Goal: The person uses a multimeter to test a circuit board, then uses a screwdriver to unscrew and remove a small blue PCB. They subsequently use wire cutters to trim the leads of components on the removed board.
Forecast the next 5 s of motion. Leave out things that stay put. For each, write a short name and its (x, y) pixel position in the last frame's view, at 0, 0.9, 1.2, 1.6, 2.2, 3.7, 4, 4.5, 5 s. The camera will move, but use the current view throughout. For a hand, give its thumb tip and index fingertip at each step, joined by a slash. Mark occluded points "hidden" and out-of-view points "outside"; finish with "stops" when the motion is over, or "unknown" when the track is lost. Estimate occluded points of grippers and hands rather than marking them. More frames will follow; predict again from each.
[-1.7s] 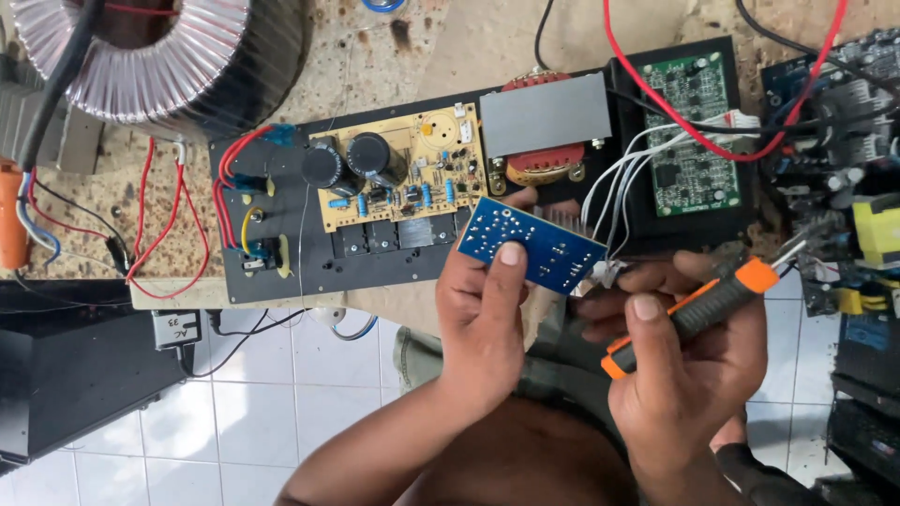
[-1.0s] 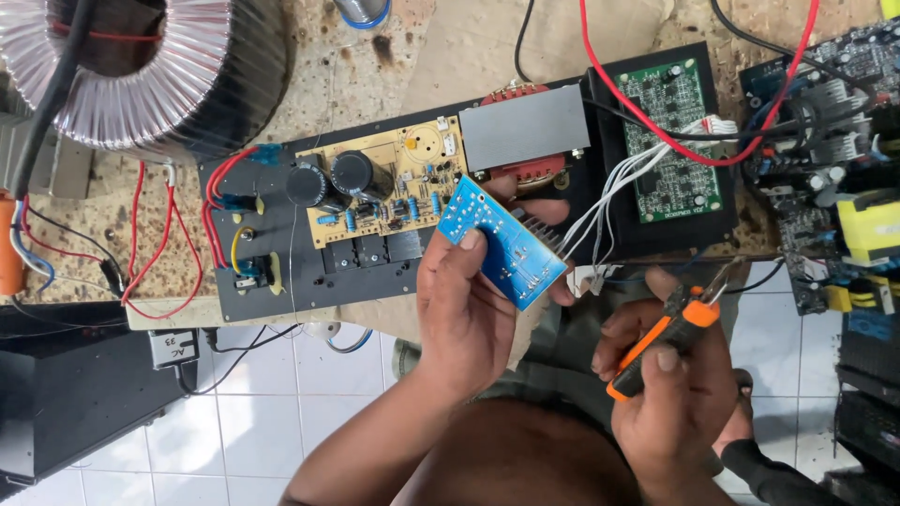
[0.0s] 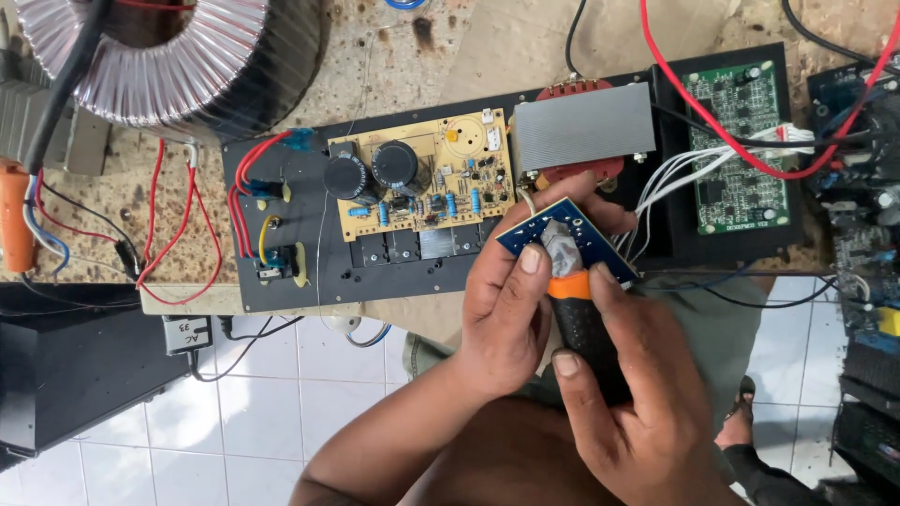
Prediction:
orange and black utility knife: (581, 318) (584, 310) (585, 309) (588, 309) (592, 309) (603, 313) (606, 313) (626, 307) (629, 306)
left hand: (535, 251)/(585, 180) (542, 242)/(596, 219) (546, 240)/(598, 219) (549, 246)/(592, 202) (555, 243)/(599, 207) (561, 247)/(604, 224) (563, 254)/(602, 218) (566, 257)/(603, 210) (578, 269)/(605, 204)
right hand: (570, 355)/(604, 277) (582, 343)/(603, 265) (586, 341)/(605, 265) (588, 343)/(605, 265) (595, 343)/(607, 266) (607, 347)/(620, 267) (610, 349)/(620, 269) (641, 339)/(628, 258) (640, 332)/(634, 260)

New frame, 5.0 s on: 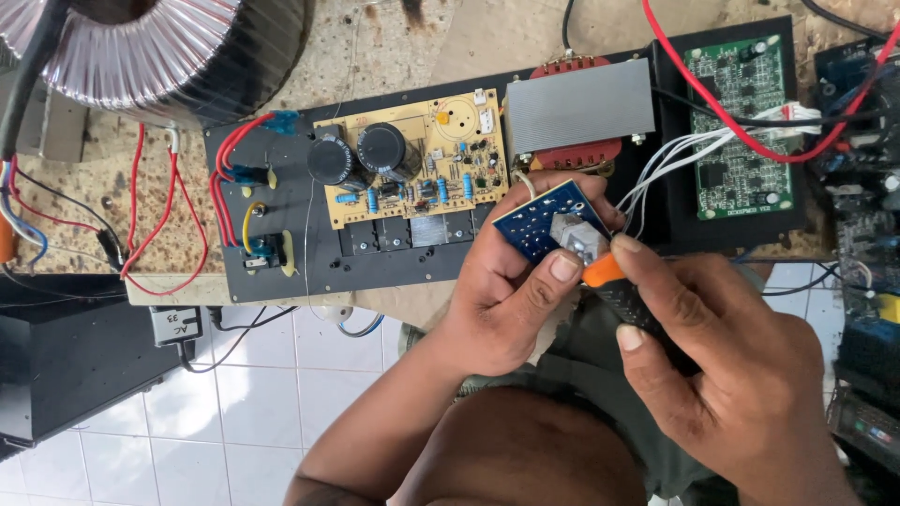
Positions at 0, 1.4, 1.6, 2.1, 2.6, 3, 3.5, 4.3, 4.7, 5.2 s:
orange and black utility knife: (623, 295) (610, 296) (611, 295) (623, 297) (606, 298) (607, 295) (610, 298) (608, 299) stops
left hand: (568, 257)/(599, 189) (563, 254)/(590, 187) (562, 252)/(591, 188) (571, 250)/(603, 220) (569, 248)/(597, 205) (568, 245)/(591, 191) (565, 253)/(596, 201) (569, 261)/(590, 185) (629, 273)/(606, 185) (631, 269)/(600, 192)
right hand: (634, 321)/(629, 247) (623, 328)/(619, 253) (622, 327)/(620, 252) (639, 326)/(628, 249) (624, 327)/(622, 257) (622, 323)/(621, 257) (627, 327)/(622, 255) (621, 339)/(622, 256) (616, 321)/(648, 241) (621, 312)/(634, 230)

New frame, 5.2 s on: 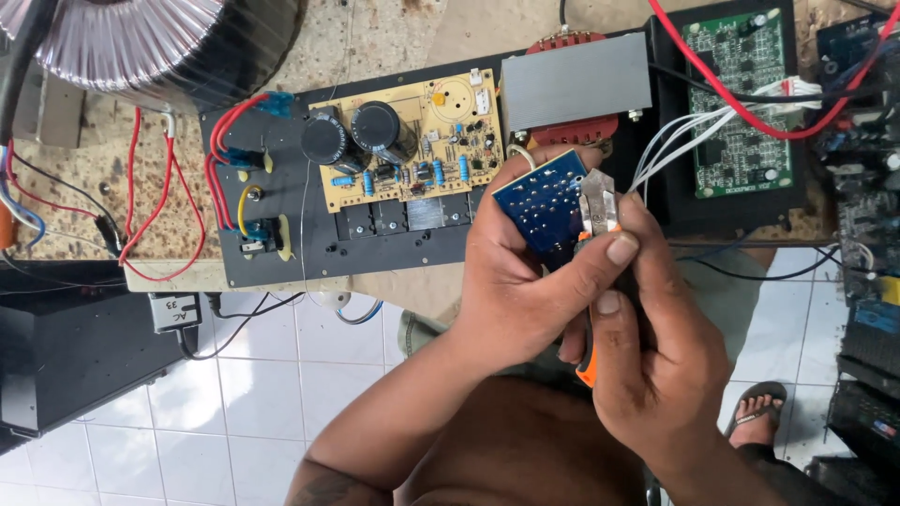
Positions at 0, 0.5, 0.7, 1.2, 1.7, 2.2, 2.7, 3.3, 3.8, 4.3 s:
orange and black utility knife: (598, 277) (591, 273) (592, 275) (597, 282) (598, 279) (603, 278) (604, 270) (615, 269) (616, 269) (701, 260)
left hand: (625, 243)/(595, 168) (612, 233)/(590, 172) (610, 233)/(587, 174) (614, 236)/(587, 178) (617, 232)/(593, 174) (634, 242)/(595, 156) (635, 239)/(595, 159) (637, 248)/(592, 162) (637, 245)/(597, 161) (537, 230)/(574, 157)
right hand: (617, 291)/(630, 208) (607, 286)/(620, 204) (606, 285)/(614, 203) (612, 288)/(612, 200) (612, 286)/(614, 200) (617, 290)/(631, 203) (623, 283)/(627, 205) (630, 286)/(633, 213) (631, 280)/(633, 204) (711, 287)/(774, 192)

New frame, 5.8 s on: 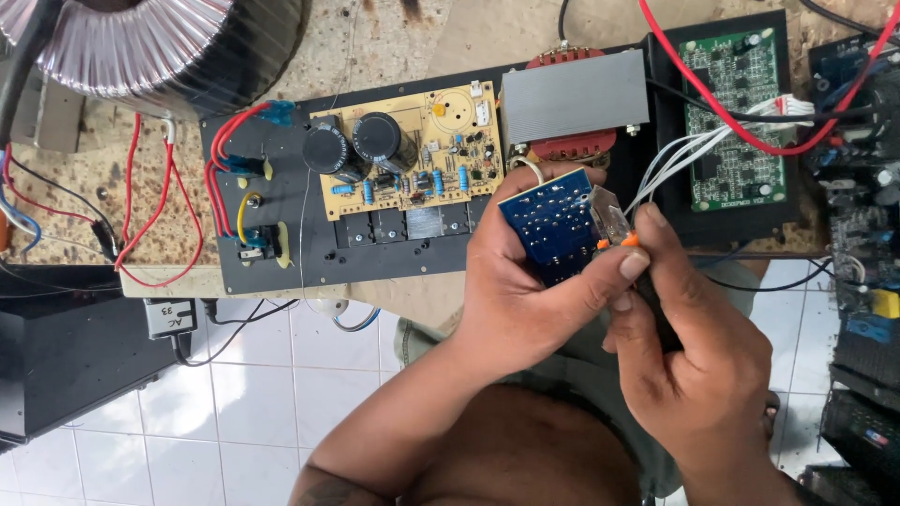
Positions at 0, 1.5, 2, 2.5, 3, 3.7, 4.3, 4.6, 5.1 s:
orange and black utility knife: (633, 284) (619, 283) (617, 284) (606, 288) (599, 291) (605, 286) (606, 290) (599, 286) (650, 292)
left hand: (635, 256)/(596, 192) (628, 249)/(589, 196) (628, 250)/(587, 193) (617, 249)/(586, 190) (623, 245)/(586, 192) (623, 247)/(589, 190) (618, 244)/(581, 193) (634, 252)/(585, 202) (565, 223)/(583, 189)
right hand: (630, 289)/(650, 222) (622, 293)/(646, 230) (619, 289)/(649, 229) (611, 287)/(634, 230) (607, 297)/(620, 218) (614, 296)/(641, 231) (616, 295)/(624, 217) (613, 293)/(626, 216) (648, 303)/(681, 215)

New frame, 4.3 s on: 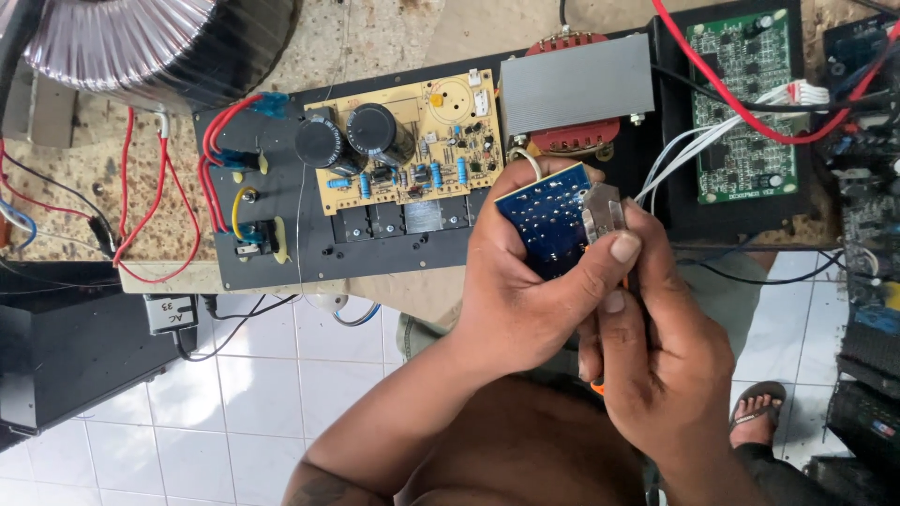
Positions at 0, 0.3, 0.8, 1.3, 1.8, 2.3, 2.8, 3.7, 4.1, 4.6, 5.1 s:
small blue circuit board: (554, 222) (557, 221) (558, 216) (553, 205) (552, 218) (552, 216) (549, 215) (609, 232) (633, 211) (620, 212) (621, 209)
orange and black utility knife: (609, 285) (602, 282) (654, 288) (637, 306) (621, 295) (630, 290) (643, 274) (755, 209) (779, 127) (735, 90) (749, 204)
left hand: (620, 239)/(583, 186) (637, 248)/(587, 195) (565, 219)/(585, 182) (516, 170)/(585, 173) (521, 193)/(565, 166) (527, 201)/(581, 169) (521, 196)/(585, 178) (484, 197)/(575, 183) (496, 182)/(541, 254) (591, 258)/(584, 158) (586, 245)/(593, 191)
right hand: (619, 291)/(628, 211) (615, 289)/(630, 209) (651, 300)/(688, 208) (634, 319)/(666, 238) (642, 310)/(628, 214) (649, 305)/(647, 206) (628, 297)/(657, 228) (686, 233)/(770, 186) (722, 179)/(793, 68) (696, 162)/(736, 35) (678, 205)/(678, 215)

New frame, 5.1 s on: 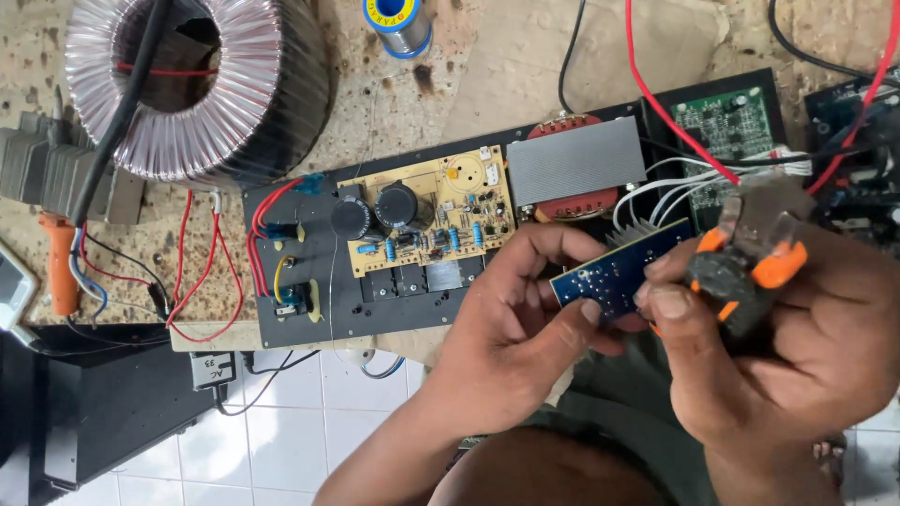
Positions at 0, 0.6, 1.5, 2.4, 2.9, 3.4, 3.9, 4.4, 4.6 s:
small blue circuit board: (623, 273) (607, 257) (622, 263) (623, 263) (614, 258) stops
orange and black utility knife: (738, 270) (624, 349) (611, 339) (606, 340) (595, 338) stops
left hand: (594, 305)/(597, 255) (552, 308)/(554, 246) (616, 309)/(591, 205) (613, 298)/(608, 223) (596, 307)/(588, 234) (590, 299)/(579, 229) (597, 297)/(587, 236) (601, 303)/(589, 240) (602, 305)/(590, 237)
right hand: (672, 272)/(677, 277) (621, 377)/(666, 297) (608, 359)/(642, 295) (596, 362)/(629, 295) (581, 363)/(615, 290) (587, 353)/(611, 284) (602, 352)/(605, 273) (584, 356)/(617, 285) (585, 356)/(615, 285)

